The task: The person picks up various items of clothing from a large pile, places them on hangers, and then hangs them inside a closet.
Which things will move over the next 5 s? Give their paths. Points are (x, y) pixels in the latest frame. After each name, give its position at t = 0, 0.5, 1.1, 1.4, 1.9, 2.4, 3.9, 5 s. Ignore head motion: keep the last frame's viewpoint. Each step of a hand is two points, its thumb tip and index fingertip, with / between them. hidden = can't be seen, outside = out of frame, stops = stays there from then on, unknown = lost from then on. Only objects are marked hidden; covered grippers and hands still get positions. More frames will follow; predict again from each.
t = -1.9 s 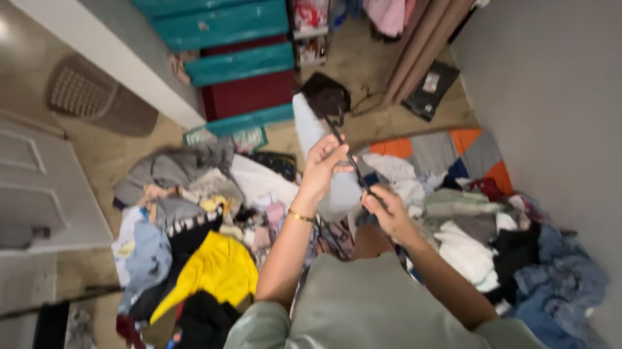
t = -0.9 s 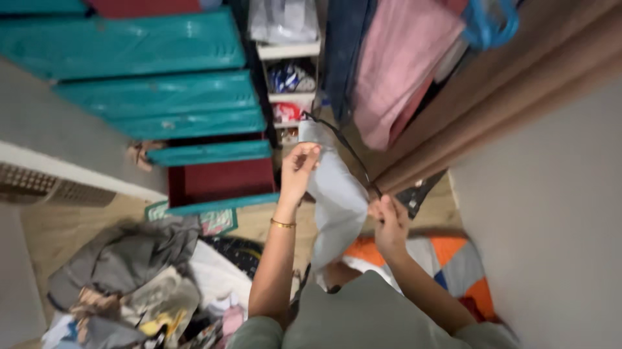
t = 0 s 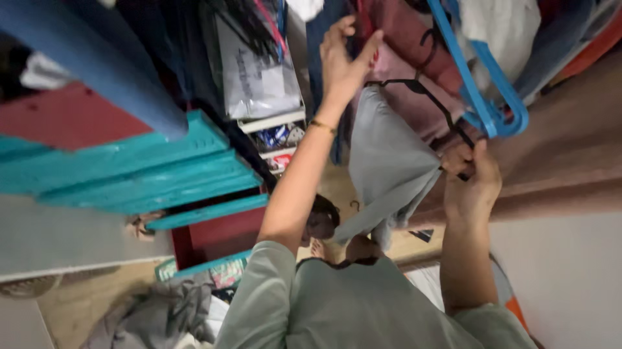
light blue-grey garment: (387, 165) (355, 81) (348, 32) (348, 24) (347, 36) (378, 49) (335, 164) hidden
black plastic hanger: (418, 89) (386, 0) outside outside outside outside hidden hidden
left hand: (378, 39)/(351, 20) (305, 28)/(299, 10) (301, 44)/(277, 16) (361, 64)/(340, 36) (325, 99)/(309, 87) (325, 115)/(307, 108) (271, 278)/(271, 273) outside
right hand: (487, 143)/(465, 149) (447, 68)/(433, 95) outside/(388, 19) (394, 4)/(386, 25) (332, 101)/(324, 89) (389, 68)/(383, 52) (277, 278)/(274, 281) outside

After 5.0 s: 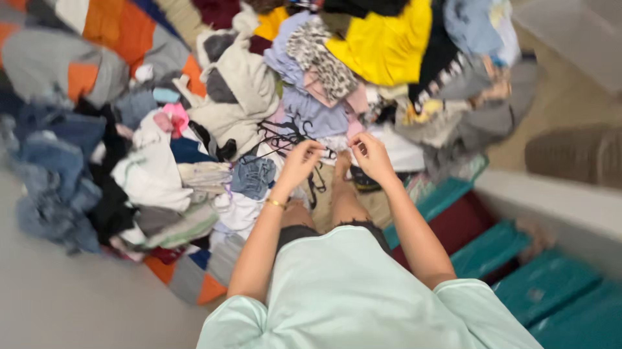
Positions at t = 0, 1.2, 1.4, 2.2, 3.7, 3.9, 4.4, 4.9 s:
black plastic hanger: (287, 143) (260, 146) (241, 142) (186, 86) outside outside outside outside
left hand: (319, 155)/(321, 151) (258, 162)/(250, 158) (247, 162)/(215, 155) (180, 123)/(152, 96) outside outside outside outside
right hand: (353, 147)/(352, 144) (288, 152)/(284, 141) (274, 145)/(271, 131) (230, 124)/(224, 73) outside outside outside outside

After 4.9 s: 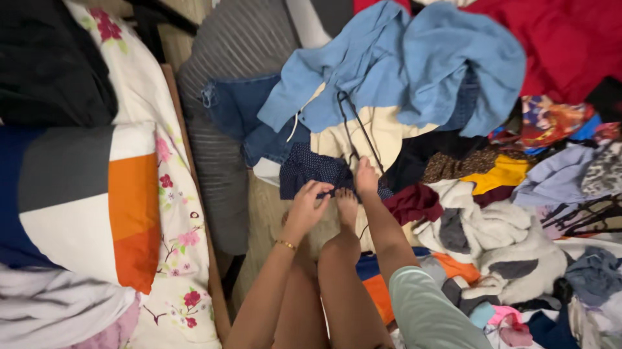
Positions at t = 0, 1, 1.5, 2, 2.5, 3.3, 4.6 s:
black plastic hanger: (358, 136) outside outside outside (540, 322) hidden hidden
cream drawstring pants: (367, 138) (372, 249) (597, 150) (443, 228) (398, 259) (462, 261) (459, 338)
left hand: (328, 195)/(329, 187) (296, 274)/(301, 254) unknown
right hand: (357, 163)/(364, 154) outside (379, 346)/(421, 312) outside (505, 335)/(537, 331) outside unknown

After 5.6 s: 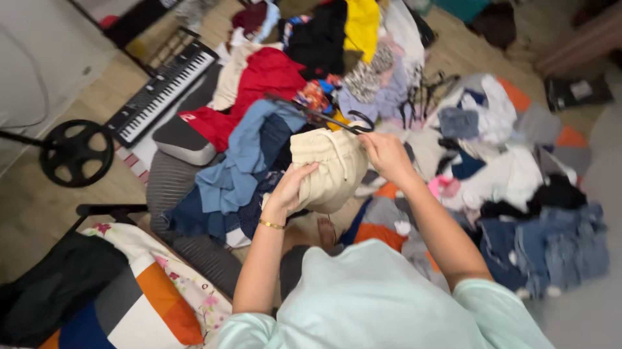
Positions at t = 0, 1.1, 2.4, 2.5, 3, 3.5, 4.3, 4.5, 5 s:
black plastic hanger: (321, 116) (303, 168) (340, 180) (343, 181) (341, 155) (345, 140) (402, 136) (393, 151) (417, 178)
cream drawstring pants: (328, 170) (335, 172) (409, 165) (447, 164) (354, 179) (332, 180) (374, 161) (375, 179) (411, 193)
left hand: (316, 165)/(321, 151) (310, 179)/(337, 163) (333, 140)/(334, 154) (330, 137)/(331, 150) (329, 123)/(334, 136) (319, 142)/(309, 136) (362, 117)/(356, 117) (365, 137)/(362, 130) (389, 155)/(375, 128)
right hand: (363, 138)/(360, 139) (342, 191)/(351, 190) (442, 180)/(471, 162) (511, 181)/(551, 166) (362, 188)/(366, 181) (363, 193)/(382, 185) (412, 200)/(432, 189) (423, 194)/(428, 201) (452, 220)/(455, 233)

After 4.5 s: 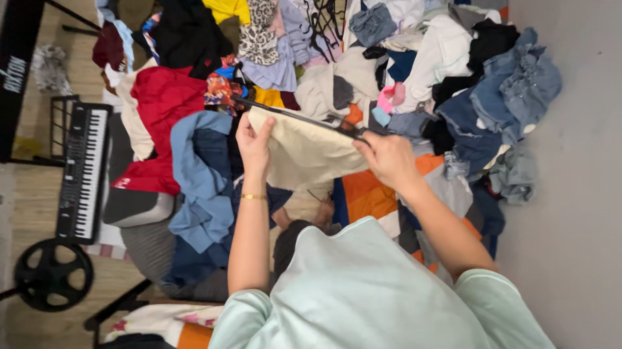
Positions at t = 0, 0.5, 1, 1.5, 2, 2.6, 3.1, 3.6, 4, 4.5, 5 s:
black plastic hanger: (303, 118) (343, 126) outside outside outside outside outside outside outside outside outside
cream drawstring pants: (306, 153) (353, 135) (365, 22) outside outside outside outside outside outside outside outside
left hand: (273, 118)/(267, 113) (307, 119)/(278, 102) (309, 51)/(300, 45) outside outside outside outside outside outside outside outside
right hand: (355, 142)/(364, 144) (396, 146)/(406, 155) outside outside outside outside outside outside outside outside outside

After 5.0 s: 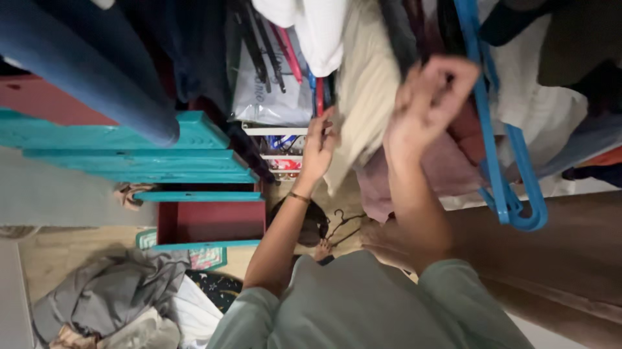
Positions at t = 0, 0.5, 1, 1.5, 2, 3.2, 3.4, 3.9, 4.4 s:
black plastic hanger: (420, 44) (390, 58) hidden hidden hidden hidden hidden hidden hidden
cream drawstring pants: (367, 87) (354, 96) (285, 213) hidden hidden hidden hidden hidden hidden
left hand: (331, 134)/(330, 109) (350, 158)/(352, 134) (251, 258)/(241, 243) outside outside outside outside outside outside
right hand: (426, 70)/(434, 70) (386, 65)/(401, 54) (214, 273)/(215, 272) outside outside outside outside outside outside

